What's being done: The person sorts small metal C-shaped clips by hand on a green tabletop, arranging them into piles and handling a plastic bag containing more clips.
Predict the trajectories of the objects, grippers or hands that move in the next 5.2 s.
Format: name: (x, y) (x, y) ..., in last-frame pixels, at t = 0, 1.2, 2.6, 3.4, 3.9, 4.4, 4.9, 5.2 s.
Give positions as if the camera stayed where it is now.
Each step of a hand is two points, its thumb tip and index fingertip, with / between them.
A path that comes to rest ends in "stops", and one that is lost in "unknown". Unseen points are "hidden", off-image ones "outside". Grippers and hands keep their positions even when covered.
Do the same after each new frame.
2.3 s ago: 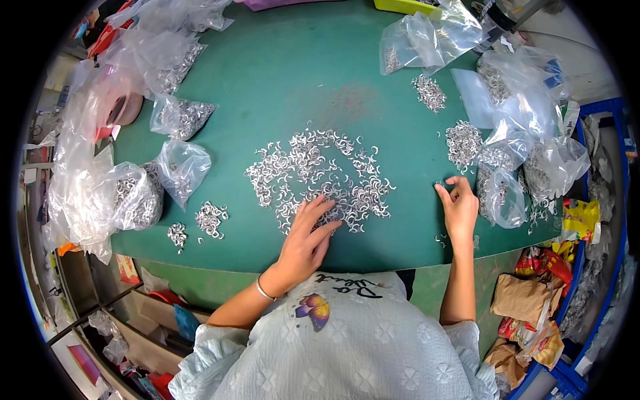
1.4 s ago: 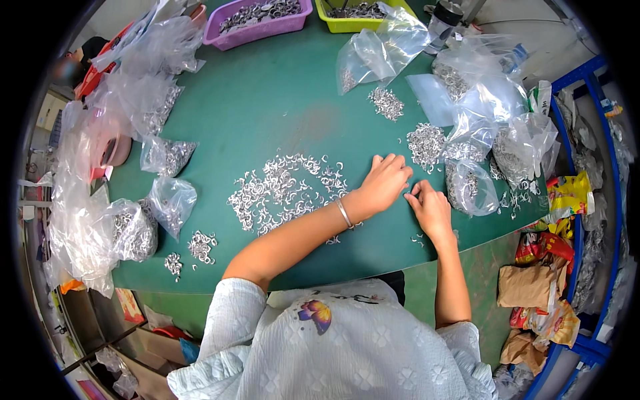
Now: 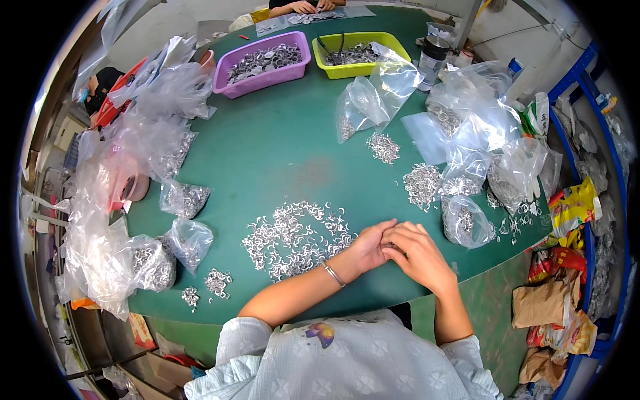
clear plastic bag with a few metal clips: (374, 95) (375, 103) (391, 93) (364, 120) stops
left hand: (392, 218)/(404, 227) (365, 97)/(368, 97) (374, 101)/(379, 89) (322, 290)/(327, 270) (313, 293)/(316, 277) (322, 292)/(327, 275) (330, 296)/(339, 275) (314, 293)/(323, 273)
right hand: (386, 250)/(387, 241) (447, 254)/(445, 252) (451, 246)/(449, 245) (368, 267)/(371, 244) (334, 310)/(322, 284) (359, 275)/(355, 249) (364, 281)/(363, 270) (369, 277)/(366, 269)

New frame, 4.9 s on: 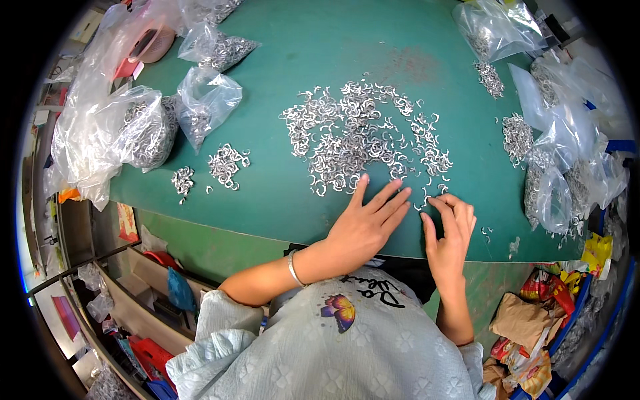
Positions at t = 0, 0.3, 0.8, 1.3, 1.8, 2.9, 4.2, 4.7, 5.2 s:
left hand: (377, 223)/(400, 199) (360, 213)/(383, 189) (410, 226)/(419, 206) (404, 224)/(407, 215) (400, 222)/(409, 212) (400, 224)/(414, 215) (409, 223)/(424, 207) (409, 301)/(421, 290) (384, 263)/(401, 245)
right hand: (425, 218)/(431, 203) (433, 216)/(437, 204) (437, 217)/(443, 208) (439, 221)/(445, 214) (412, 235)/(420, 224) (486, 234)/(496, 220) (481, 231)/(484, 230) (425, 266)/(406, 265) (431, 263)/(419, 262)

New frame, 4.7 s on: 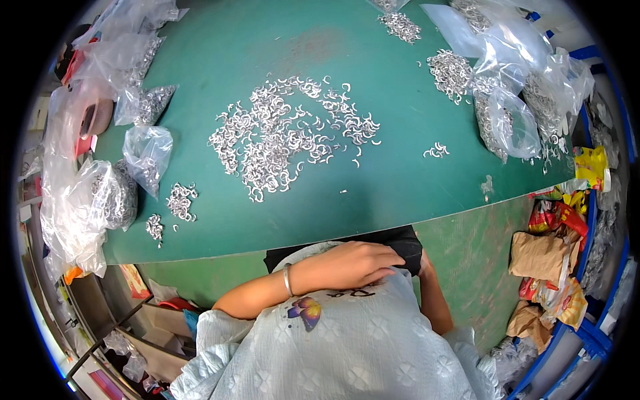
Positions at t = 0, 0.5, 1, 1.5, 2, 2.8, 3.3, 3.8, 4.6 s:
left hand: (389, 275)/(399, 261) (359, 245)/(369, 222) (338, 241)/(347, 225) (361, 238)/(374, 221) (351, 271)/(370, 255) (329, 205)/(337, 183) (333, 206)/(336, 188) (336, 214)/(337, 202) (313, 207)/(316, 186)
right hand: (414, 232)/(396, 238) (415, 229)/(405, 231) (403, 213)/(401, 209) (412, 214)/(402, 218) (423, 232)/(426, 231) (367, 215)/(364, 170) (365, 190)/(363, 177) (349, 185)/(349, 174) (397, 185)/(398, 179)

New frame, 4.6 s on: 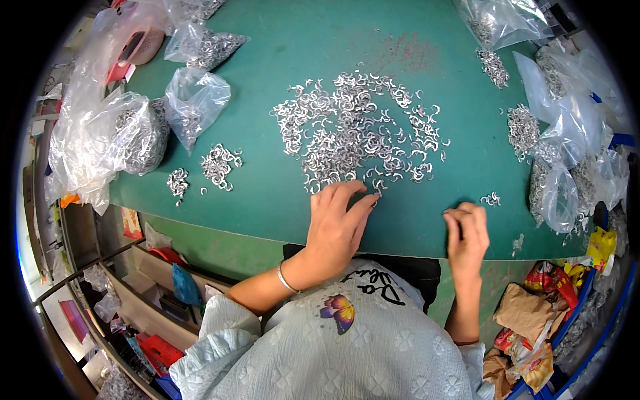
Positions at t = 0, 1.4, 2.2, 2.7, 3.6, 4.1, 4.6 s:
left hand: (364, 213)/(376, 195) (396, 221)/(400, 207) (384, 229)/(390, 221) (386, 218)/(395, 201) (389, 211)/(397, 200) (399, 220)/(408, 193) (398, 210)/(413, 191)
right hand: (445, 216)/(450, 212) (431, 210)/(434, 197) (441, 205)/(443, 201) (429, 211)/(435, 200) (413, 207)/(417, 194) (403, 230)/(408, 215) (510, 232)/(511, 228)

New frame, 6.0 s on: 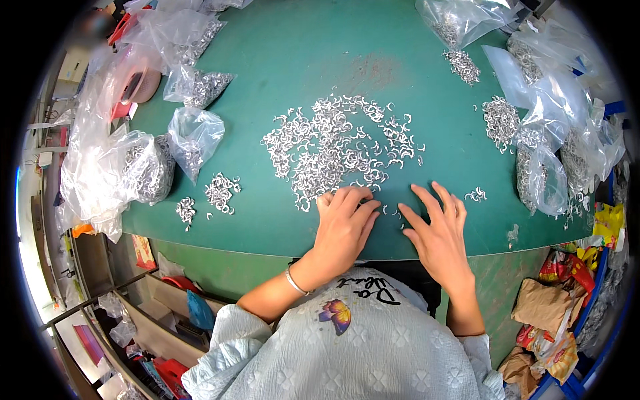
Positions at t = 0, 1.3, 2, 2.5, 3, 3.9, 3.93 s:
left hand: (375, 217)/(380, 206) (381, 252)/(395, 256) (345, 207)/(363, 197) (448, 40)/(441, 44) (408, 205)/(419, 190) (346, 234)/(347, 227) (340, 233)/(340, 226)
right hand: (407, 230)/(405, 202) (415, 268)/(411, 255) (463, 203)/(467, 191) (484, 197)/(478, 185) (460, 207)/(466, 193) (385, 220)/(385, 208) (386, 220)/(386, 209)

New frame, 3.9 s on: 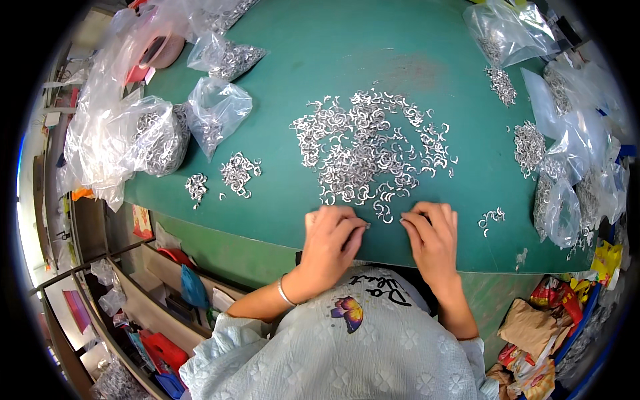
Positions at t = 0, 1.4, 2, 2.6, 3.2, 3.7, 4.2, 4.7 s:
left hand: (358, 231)/(361, 225) (402, 243)/(409, 225) (375, 244)/(378, 236) (322, 219)/(320, 207) (299, 213)/(295, 195) (261, 191)/(255, 179) (367, 228)/(380, 207) (360, 214)/(370, 194)
right hand: (406, 225)/(408, 214) (432, 232)/(435, 225) (411, 235)/(410, 220) (421, 226)/(421, 216) (403, 230)/(406, 222) (417, 229)/(419, 223) (428, 220)/(427, 203) (407, 215)/(406, 197)

